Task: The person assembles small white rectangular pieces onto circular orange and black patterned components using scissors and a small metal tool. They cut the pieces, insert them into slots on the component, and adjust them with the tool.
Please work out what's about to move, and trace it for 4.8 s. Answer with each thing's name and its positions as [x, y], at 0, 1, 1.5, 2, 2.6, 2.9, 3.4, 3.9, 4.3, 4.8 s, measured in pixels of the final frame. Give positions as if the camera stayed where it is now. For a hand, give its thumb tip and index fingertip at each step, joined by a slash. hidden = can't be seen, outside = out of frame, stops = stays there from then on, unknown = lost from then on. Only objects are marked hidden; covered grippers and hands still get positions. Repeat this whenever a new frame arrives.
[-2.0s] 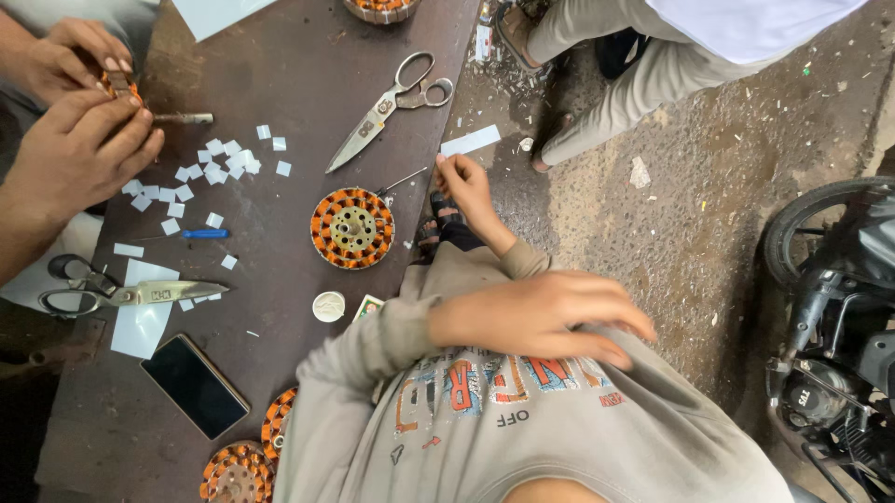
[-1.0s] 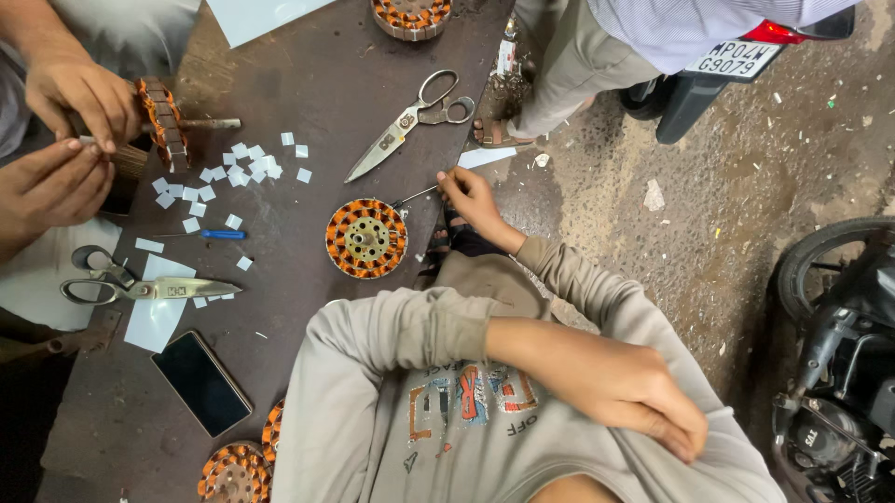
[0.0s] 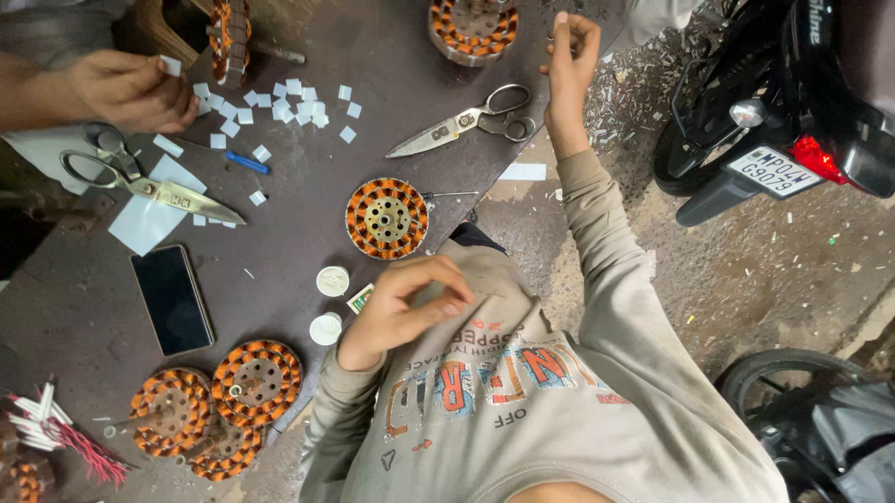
orange and black stator with pale brass hub: [386, 218] [386, 218] [319, 194] [332, 198] [334, 193] [329, 195] [328, 199] [334, 199] stops
left hand: [463, 307]/[467, 296] [312, 283]/[309, 279] [342, 232]/[332, 219] [360, 218]/[362, 211] [360, 215]/[371, 212] [358, 220]/[366, 216] [357, 221]/[363, 216] [364, 225]/[367, 222] stops
right hand: [564, 20]/[565, 22] [381, 159]/[382, 162] [374, 196]/[369, 190] [363, 219]/[359, 212] [363, 218]/[364, 214] [364, 214]/[365, 209] [361, 223]/[364, 219] stops

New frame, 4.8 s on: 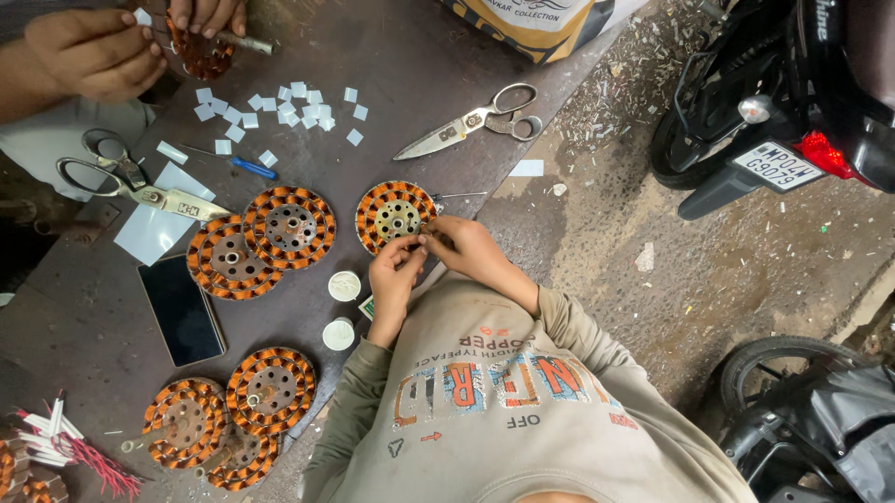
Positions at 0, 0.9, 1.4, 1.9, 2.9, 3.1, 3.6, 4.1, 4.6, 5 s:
orange and black stator with pale brass hub: [396, 219] [378, 213] [378, 213] [371, 234] [372, 219] stops
small black-handled screwdriver: [454, 194] [442, 193] [420, 148] [423, 165] stops
left hand: [423, 249]/[421, 240] [381, 243]/[380, 237] [400, 265]/[381, 265] [401, 258]/[393, 256] [407, 235]/[395, 232] [403, 234]/[400, 235] [401, 226]/[401, 233] [407, 238]/[399, 244] stops
right hand: [424, 241]/[426, 233] [453, 213]/[447, 192] [444, 166]/[446, 160] [410, 240]/[393, 230] [413, 221]/[421, 225] [413, 218]/[426, 221] [412, 216]/[425, 219] [412, 215]/[426, 218] [411, 215]/[425, 216] [412, 210]/[419, 214]

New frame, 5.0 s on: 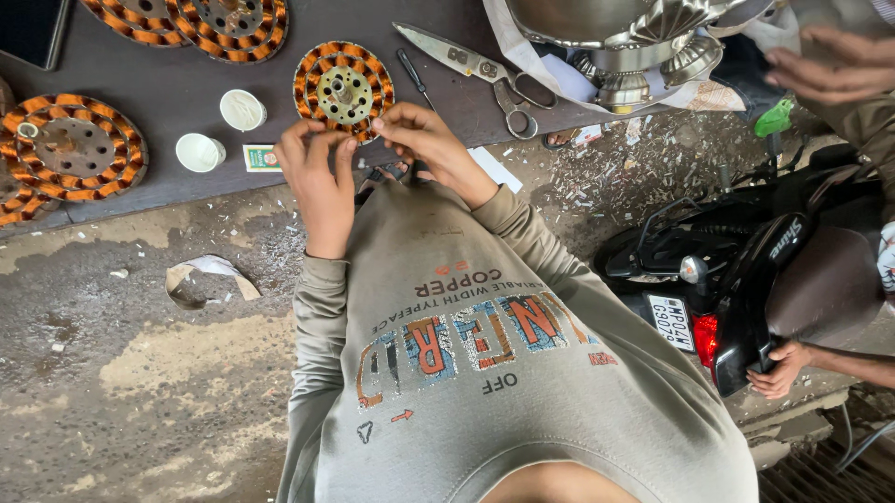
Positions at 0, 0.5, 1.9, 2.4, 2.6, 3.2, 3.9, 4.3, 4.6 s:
orange and black stator with pale brass hub: [343, 92] [345, 103] [22, 446] outside outside outside hidden hidden hidden
small black-handled screwdriver: [415, 80] [415, 80] [415, 80] [415, 80] [415, 80] [415, 80] [415, 80] [415, 80] [428, 135]
left hand: [352, 140]/[341, 138] [351, 111]/[327, 77] outside outside outside outside [46, 293]/[41, 276] [267, 227]/[266, 213] [386, 214]/[388, 198]
right hand: [383, 121]/[384, 131] [431, 102]/[430, 116] [444, 110]/[441, 123] [449, 131]/[454, 143] [452, 156]/[456, 171] [463, 172]/[462, 188] [425, 175]/[429, 184] [427, 165]/[438, 159] [423, 143]/[457, 108]

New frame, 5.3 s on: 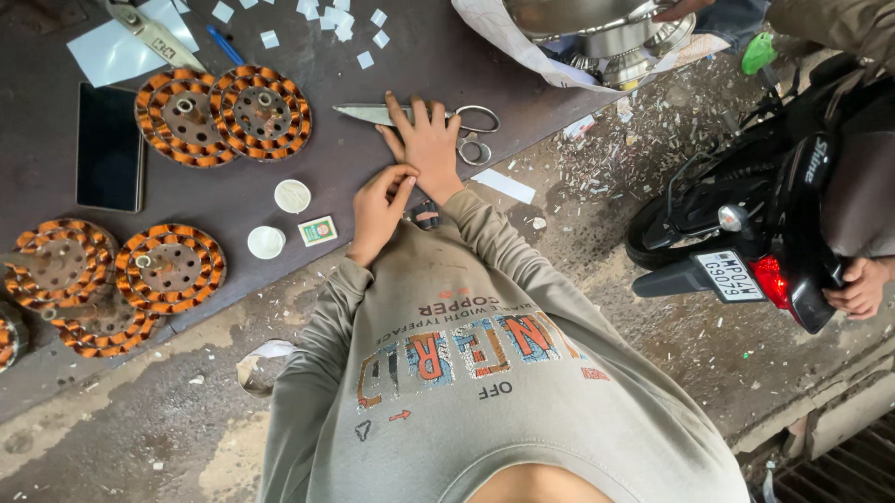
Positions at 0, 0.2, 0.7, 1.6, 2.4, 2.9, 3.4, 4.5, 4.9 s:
left hand: [412, 179]/[413, 172] [409, 176]/[409, 168] [406, 177]/[405, 167] [404, 173]/[403, 166] [402, 172]/[403, 166] [399, 173]/[398, 163] stops
right hand: [382, 127]/[391, 92] [384, 126]/[395, 91] [385, 126]/[398, 90] [401, 141]/[405, 106] [434, 245]/[435, 234] [410, 259]/[406, 248] [403, 241]/[385, 230] [418, 215]/[401, 197] [456, 191]/[447, 177]

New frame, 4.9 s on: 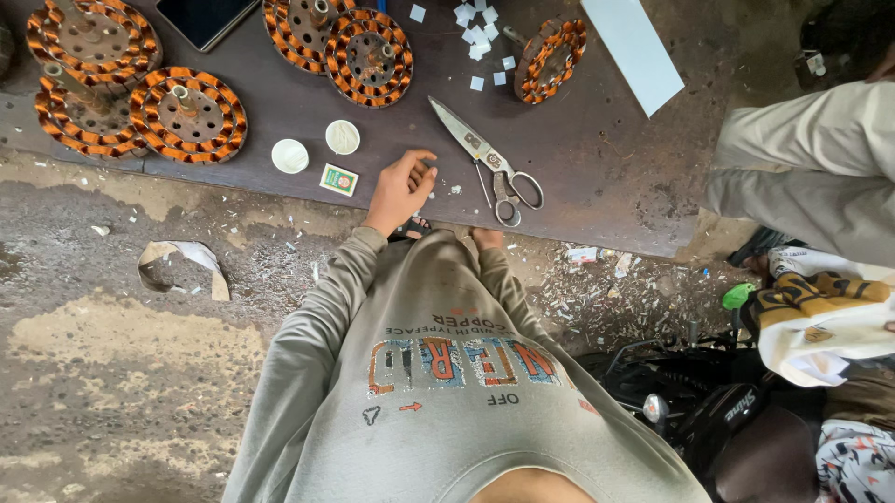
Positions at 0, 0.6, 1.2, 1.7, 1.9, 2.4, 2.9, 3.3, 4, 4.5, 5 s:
left hand: [434, 173]/[433, 159] [445, 176]/[445, 163] [437, 174]/[438, 165] [434, 171]/[433, 165] [434, 171]/[433, 164] [433, 169]/[432, 163] [434, 168]/[433, 162] [433, 169]/[432, 162] [451, 205]/[452, 200] [470, 277]/[472, 280] [460, 272]/[458, 274]
right hand: [458, 224]/[458, 208] [499, 198]/[499, 189] [499, 171]/[516, 161] [496, 171]/[515, 162] [495, 171]/[515, 161] [495, 171]/[515, 162] [496, 171]/[516, 161] [496, 170]/[515, 161] [498, 171]/[516, 164] stops

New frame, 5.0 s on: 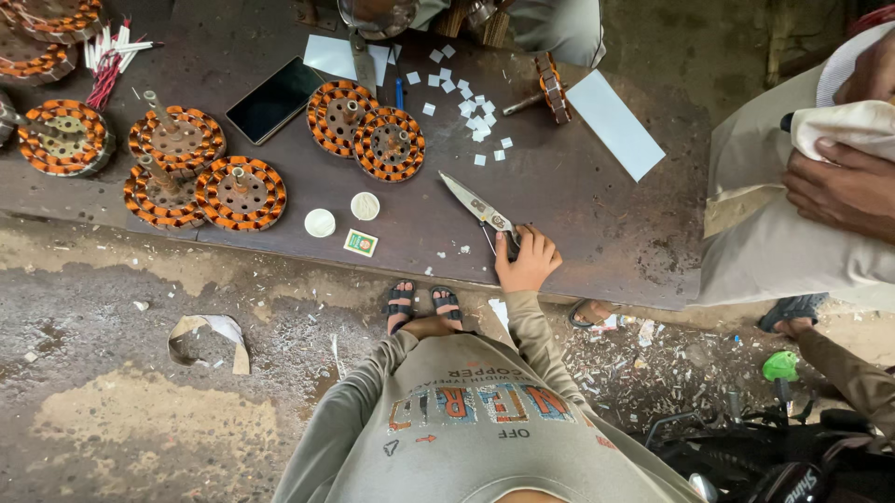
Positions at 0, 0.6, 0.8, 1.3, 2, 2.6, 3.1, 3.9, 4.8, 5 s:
orange and black stator with rusty hub: [389, 144] [389, 144] [389, 144] [389, 144] [389, 144] [389, 144] [389, 144] [389, 144] [337, 179] [349, 183]
small black-handled screwdriver: [487, 236] [487, 236] [487, 236] [487, 236] [487, 236] [487, 236] [487, 236] [487, 236] [466, 246] [462, 245]
left hand: [467, 326]/[466, 328] [473, 316]/[476, 298] [463, 309]/[455, 307] [465, 313]/[460, 313] [443, 287]/[437, 288] [413, 272]/[410, 273] [342, 259]/[336, 255] [331, 242]/[328, 237] [358, 176]/[354, 170] [370, 188]/[371, 183]
right hand: [500, 235]/[517, 227] [497, 230]/[515, 224] [496, 231]/[514, 225] [496, 232]/[514, 225] [493, 234]/[512, 226] [483, 239]/[504, 223] [475, 258]/[482, 240] [479, 267]/[486, 255] stops

